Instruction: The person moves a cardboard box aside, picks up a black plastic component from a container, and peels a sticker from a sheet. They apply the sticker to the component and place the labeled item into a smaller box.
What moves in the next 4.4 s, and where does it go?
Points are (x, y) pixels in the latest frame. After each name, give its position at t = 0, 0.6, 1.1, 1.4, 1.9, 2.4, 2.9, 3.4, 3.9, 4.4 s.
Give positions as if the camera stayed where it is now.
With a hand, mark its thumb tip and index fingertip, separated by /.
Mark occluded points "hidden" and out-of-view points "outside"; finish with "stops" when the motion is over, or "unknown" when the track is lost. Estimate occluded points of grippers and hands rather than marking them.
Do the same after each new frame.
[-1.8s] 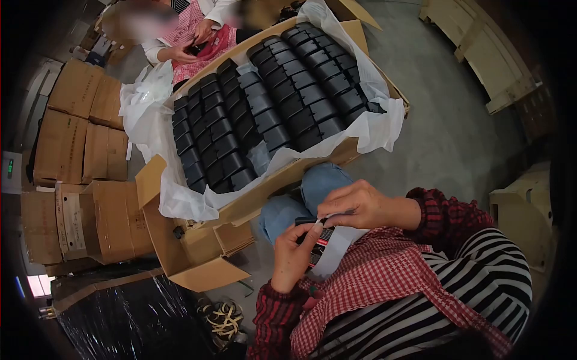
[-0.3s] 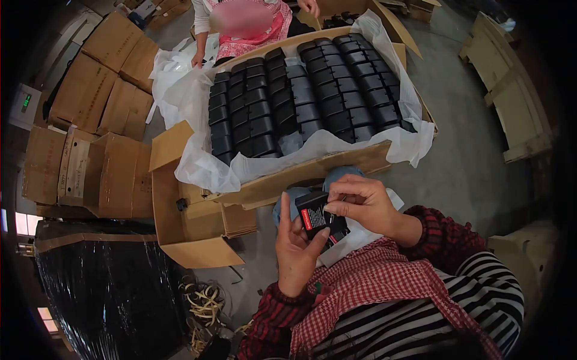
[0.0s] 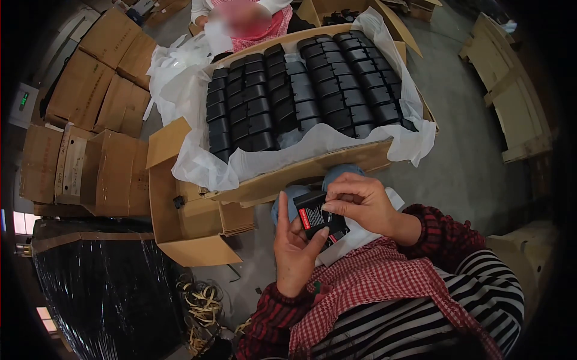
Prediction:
black plastic component: (315, 213) (314, 215) (313, 216) (313, 217) (310, 216) (314, 227) (196, 210) (200, 200) stops
black plastic component: hidden hidden hidden hidden hidden hidden hidden (317, 144) (310, 149) (293, 139)
black and red sticker: (312, 217) (312, 216) (312, 214) (313, 214) (308, 212) (298, 225) hidden hidden hidden hidden
right hand: (329, 208)/(326, 198) (328, 207)/(326, 199) (329, 207)/(326, 197) (328, 209)/(327, 199) (331, 190)/(332, 168) (320, 208)/(317, 200) (345, 195)/(339, 190) (339, 189)/(334, 183) (316, 150)/(299, 154) (305, 121)/(289, 119)

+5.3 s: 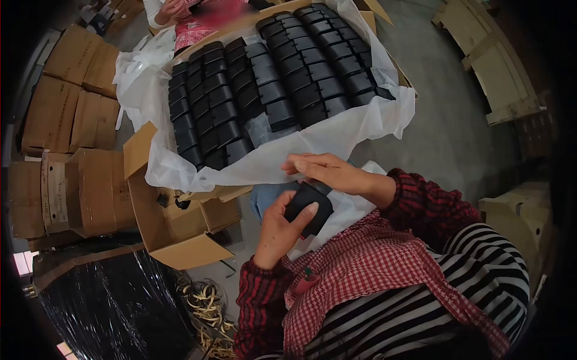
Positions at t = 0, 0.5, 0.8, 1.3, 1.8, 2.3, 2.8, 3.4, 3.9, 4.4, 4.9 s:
black plastic component: (307, 208) (271, 205) (294, 197) (311, 202) (296, 219) (253, 199) (280, 192) (285, 194) (284, 193) (279, 188) (285, 189)
white sticker sheet: (345, 210) (330, 220) (340, 215) (342, 218) (346, 215) (332, 219) stops
black and red sticker: hidden (324, 211) (326, 208) (328, 208) (336, 204) (336, 205) (336, 207) (276, 200) (274, 196) (284, 213) (277, 189)
small metal blade: hidden hidden hidden (339, 197) hidden hidden hidden (285, 188) (277, 188) (292, 210) (287, 179)
left hand: (311, 206)/(299, 194) (265, 213)/(251, 197) (312, 214)/(305, 200) (323, 213)/(317, 210) (307, 225)/(301, 226) (283, 212)/(276, 202) (273, 206)/(257, 185) (284, 214)/(276, 193) (281, 211)/(275, 193) (280, 205)/(271, 190) (281, 207)/(273, 189)
right hand: (299, 174)/(289, 167) (339, 214)/(325, 200) (340, 207)/(333, 197) (336, 208)/(330, 196) (351, 212)/(345, 212) (340, 202)/(331, 195) (342, 198)/(337, 186) (289, 188)/(284, 172) (293, 191)/(283, 178) (305, 204)/(298, 198) (291, 179)/(289, 167)

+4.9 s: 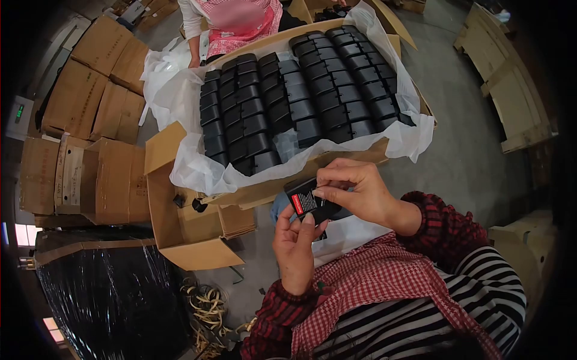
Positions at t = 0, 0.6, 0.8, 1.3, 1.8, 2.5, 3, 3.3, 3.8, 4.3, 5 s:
black plastic component: (312, 202) (311, 201) (310, 201) (310, 201) (309, 202) (309, 204) (309, 204) (308, 206) (304, 211) (306, 211) (192, 230)
black and red sticker: (306, 202) (305, 202) (305, 202) (305, 202) (304, 203) (304, 200) (303, 201) (303, 202) (302, 206) (300, 214) hidden
left hand: (307, 218)/(300, 201) (307, 216)/(300, 200) (307, 216)/(300, 200) (307, 215)/(300, 200) (307, 217)/(299, 200) (306, 214)/(299, 198) (306, 215)/(299, 200) (305, 214)/(299, 201) (302, 212)/(304, 214) (294, 218)/(295, 217) (176, 235)/(177, 231)
right hand: (320, 193)/(319, 182) (318, 194)/(316, 183) (318, 193)/(318, 183) (319, 194)/(314, 182) (318, 195)/(315, 184) (317, 192)/(318, 183) (316, 193)/(317, 183) (316, 195)/(316, 184) (316, 202)/(309, 182) (311, 199)/(310, 171) (284, 121)/(277, 110)

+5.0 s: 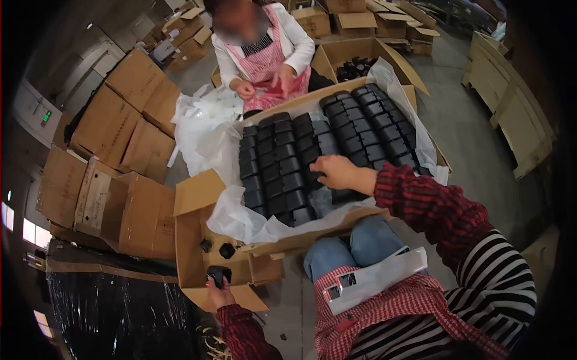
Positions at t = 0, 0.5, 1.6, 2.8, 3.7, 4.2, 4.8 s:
black plastic component: (219, 274) (239, 272) stops
black plastic component: (315, 180) (314, 179) (343, 277) (337, 272) (412, 264) (411, 252) (402, 237)
white sticker sheet: (376, 279) (376, 279) (376, 279) (381, 280) (420, 247) (412, 260) (392, 276)
black and red sticker: hidden hidden hidden hidden (413, 239) (441, 229) (414, 229)
left hand: (209, 276)/(210, 273) (254, 270)/(252, 265) (329, 272)/(336, 268) (352, 277)/(343, 265) (414, 254)/(415, 253) (422, 246)/(415, 246) (408, 248)/(384, 220)
right hand: (321, 180)/(316, 170) (320, 185)/(305, 171) (389, 236)/(386, 228) (374, 271)/(372, 262) (423, 233)/(425, 229) (447, 225)/(445, 217) (421, 225)/(420, 215)

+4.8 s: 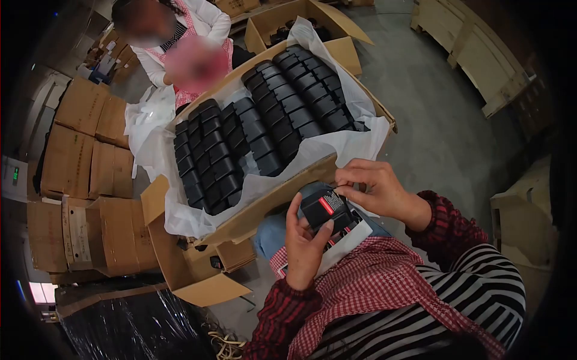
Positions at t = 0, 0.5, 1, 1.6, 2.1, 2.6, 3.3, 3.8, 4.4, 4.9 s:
black plastic component: (325, 211) (307, 221) (305, 221) (306, 222) (306, 222) (307, 225) (309, 225) (311, 227) (286, 250) (187, 264)
black and red sticker: (331, 202) (300, 227) (298, 226) (298, 226) (298, 226) (299, 227) (301, 226) (301, 228) (276, 250) hidden
left hand: (332, 223)/(301, 195) (317, 237)/(286, 207) (315, 235)/(286, 207) (316, 236)/(287, 207) (316, 236)/(287, 207) (316, 238)/(289, 209) (313, 234)/(292, 210) (303, 230)/(291, 213) (280, 247)/(266, 233) (181, 269)/(179, 271)
right hand: (341, 197)/(336, 186) (312, 216)/(309, 209) (309, 216)/(308, 207) (310, 216)/(308, 208) (310, 216)/(307, 208) (311, 217)/(309, 211) (312, 216)/(308, 211) (309, 211)/(309, 189) (287, 232)/(280, 220) (247, 150)/(242, 143)

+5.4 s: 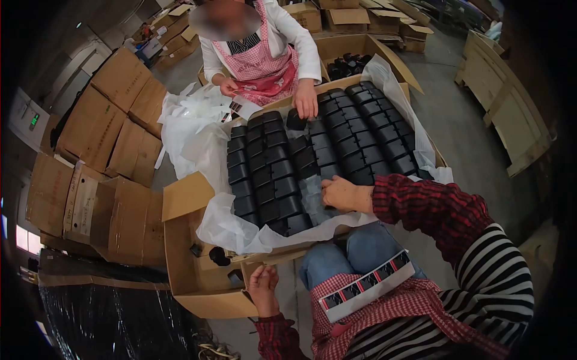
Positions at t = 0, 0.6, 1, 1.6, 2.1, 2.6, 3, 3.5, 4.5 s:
black plastic component: (335, 197) (364, 245) (319, 284) (375, 251) (380, 248) (380, 249) (381, 249) (374, 252) (372, 270)
white sticker sheet: (368, 285) (368, 285) (364, 289) (384, 278) (389, 277) (391, 277) (392, 279) (390, 276) (398, 288)
black and red sticker: hidden hidden hidden (404, 258) (402, 258) (403, 258) (404, 260) (404, 263) (369, 270)
left hand: (262, 273)/(260, 268) (372, 249)/(344, 222) (314, 284)/(307, 277) (386, 269)/(385, 257) (396, 266)/(393, 261) (395, 267)/(392, 263) (395, 267)/(391, 264) (386, 267)/(381, 265) (377, 279)/(340, 253)
right hand: (334, 205)/(325, 200) (360, 230)/(352, 212) (393, 274)/(390, 261) (404, 266)/(401, 252) (405, 264)/(403, 252) (405, 264)/(402, 252) (404, 263)/(401, 260) (411, 262)/(410, 262) (373, 264)/(367, 253)

